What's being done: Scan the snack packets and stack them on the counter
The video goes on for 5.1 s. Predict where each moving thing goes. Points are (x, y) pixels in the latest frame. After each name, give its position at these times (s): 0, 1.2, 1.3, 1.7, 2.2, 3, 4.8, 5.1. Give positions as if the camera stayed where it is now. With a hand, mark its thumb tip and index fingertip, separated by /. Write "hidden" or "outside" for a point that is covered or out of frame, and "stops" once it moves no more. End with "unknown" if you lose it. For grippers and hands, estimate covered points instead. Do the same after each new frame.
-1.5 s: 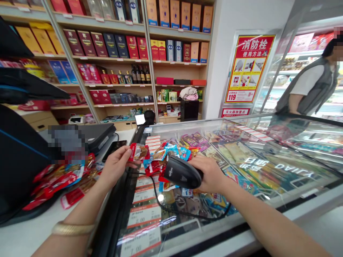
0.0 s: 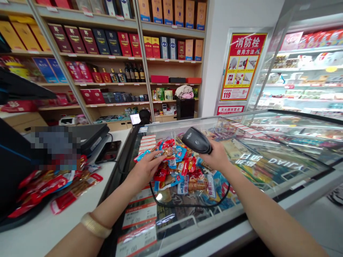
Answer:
black barcode scanner: (197, 141) (194, 146) (193, 147) (192, 148) (189, 153) (180, 166) (173, 190) (182, 169)
red snack packet: hidden hidden hidden (54, 148) (126, 148) (143, 155) hidden (142, 153)
blue snack packet: hidden (144, 164) (144, 164) (144, 164) (144, 164) (144, 164) hidden (139, 179)
left hand: (158, 162)/(166, 157) (73, 167)/(53, 174) (74, 168)/(62, 170) (44, 160)/(39, 149) (120, 156)/(117, 147) (135, 160)/(135, 156) unknown
right hand: (198, 151)/(198, 147) (195, 155)/(195, 150) (195, 155)/(194, 150) (194, 156)/(194, 153) (191, 161)/(190, 156) (185, 173)/(182, 167) (188, 189)/(178, 184) (191, 175)/(183, 167)

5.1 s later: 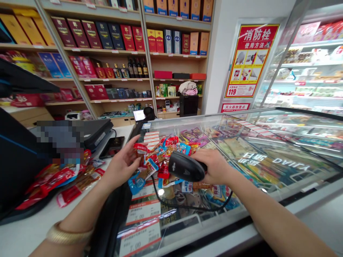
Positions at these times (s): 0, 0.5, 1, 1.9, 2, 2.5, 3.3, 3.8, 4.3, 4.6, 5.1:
black barcode scanner: (186, 167) (191, 156) (190, 158) (189, 159) (188, 161) (185, 170) (181, 174) (187, 162) stops
red snack packet: hidden hidden (78, 160) (107, 150) (117, 154) (133, 161) (144, 165) (141, 146) (150, 147) stops
blue snack packet: hidden hidden hidden (59, 176) (59, 176) (59, 176) (59, 176) (59, 176) (59, 176) (66, 167) (76, 157)
left hand: (145, 161)/(143, 139) (133, 152)/(140, 145) (83, 162)/(59, 154) (106, 151)/(112, 141) (116, 151)/(122, 143) (141, 163)/(135, 159) (145, 167)/(142, 161) (141, 153)/(140, 143) (132, 155)/(135, 152) (82, 158)/(60, 157) (82, 161)/(68, 149)
right hand: (195, 173)/(188, 165) (196, 164)/(192, 157) (195, 165)/(190, 158) (195, 166)/(191, 160) (195, 168)/(190, 162) (193, 176)/(186, 167) (193, 180)/(184, 171) (196, 170)/(189, 163) (196, 167)/(189, 158) (196, 166)/(188, 159) (197, 168)/(188, 161)

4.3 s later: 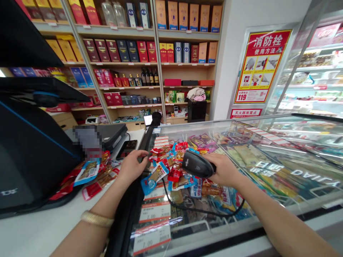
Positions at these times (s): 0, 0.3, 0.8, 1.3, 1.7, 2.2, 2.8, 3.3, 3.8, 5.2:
black barcode scanner: (198, 164) (198, 164) (197, 166) (197, 167) (191, 183) (190, 183) (202, 159) (200, 160) (199, 161) (193, 171)
blue snack packet: (87, 171) (93, 165) (100, 156) (117, 162) (140, 166) (142, 167) (162, 158) (164, 159) (164, 159) hidden
red snack packet: hidden hidden hidden hidden (113, 160) (113, 160) (113, 160) (117, 156) (124, 155) (151, 155)
left hand: (146, 157)/(147, 154) (104, 157)/(87, 155) (104, 160)/(93, 149) (123, 151)/(120, 151) (146, 155)/(143, 153) (149, 156)/(147, 153) (155, 160)/(155, 154) (116, 160)/(105, 159) (116, 159)/(119, 157) (143, 155)/(146, 155)
right hand: (205, 172)/(198, 163) (205, 171)/(197, 163) (206, 173)/(197, 166) (205, 173)/(197, 165) (201, 189)/(193, 183) (199, 189)/(194, 184) (206, 167)/(201, 159) (205, 169)/(200, 161) (205, 169)/(200, 162) (202, 178)/(196, 172)

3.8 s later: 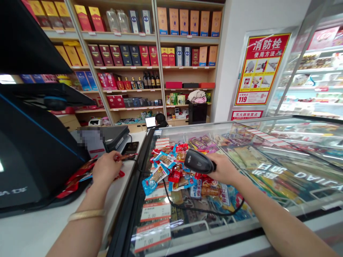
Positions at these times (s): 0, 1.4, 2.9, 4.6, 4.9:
black barcode scanner: (199, 162) (193, 172) (199, 163) (194, 150) (188, 149)
red snack packet: (127, 156) (153, 156) (162, 152) hidden hidden
red snack packet: (104, 183) (104, 183) (116, 177) (148, 151) (150, 151)
left hand: (119, 160)/(121, 159) (145, 157)/(147, 156) (121, 176)/(120, 169) (155, 150)/(149, 144) (158, 151)/(151, 143)
right hand: (204, 170)/(200, 163) (201, 179)/(196, 173) (204, 171)/(199, 163) (201, 157)/(198, 148) (193, 155)/(191, 147)

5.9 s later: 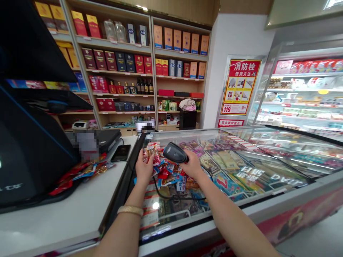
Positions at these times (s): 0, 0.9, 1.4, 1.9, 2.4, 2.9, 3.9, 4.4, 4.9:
black barcode scanner: (175, 153) (176, 153) (176, 154) (175, 155) (169, 165) (169, 165) (176, 156) stops
blue snack packet: (85, 171) (94, 164) (99, 160) (134, 156) (143, 158) (143, 157) hidden hidden hidden
red snack packet: hidden hidden hidden hidden hidden hidden (68, 179) (74, 182) (144, 156)
left hand: (153, 155)/(145, 148) (96, 177)/(94, 173) (91, 164)/(95, 165) (135, 163)/(131, 161) (145, 165)/(141, 161) (145, 164)/(141, 162) (87, 180)/(80, 178) (83, 176)/(82, 185) (145, 163)/(141, 160)
right hand: (179, 161)/(177, 153) (182, 162)/(180, 155) (182, 162)/(180, 155) (181, 163)/(179, 155) (175, 171)/(173, 163) (175, 171)/(173, 163) (181, 163)/(179, 156) stops

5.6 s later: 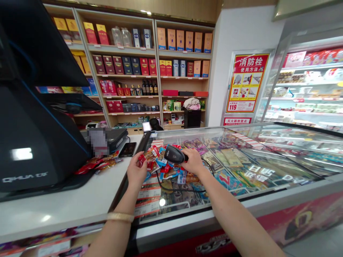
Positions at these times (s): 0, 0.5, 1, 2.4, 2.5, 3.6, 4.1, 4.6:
red snack packet: hidden hidden hidden (93, 163) (93, 163) (151, 158) (155, 155) (155, 156)
left hand: (147, 160)/(144, 153) (146, 161)/(146, 153) (147, 160)/(146, 153) (94, 170)/(97, 165) (94, 169)/(96, 167) (147, 154)/(143, 156) (150, 157)/(145, 153) (149, 156)/(144, 153)

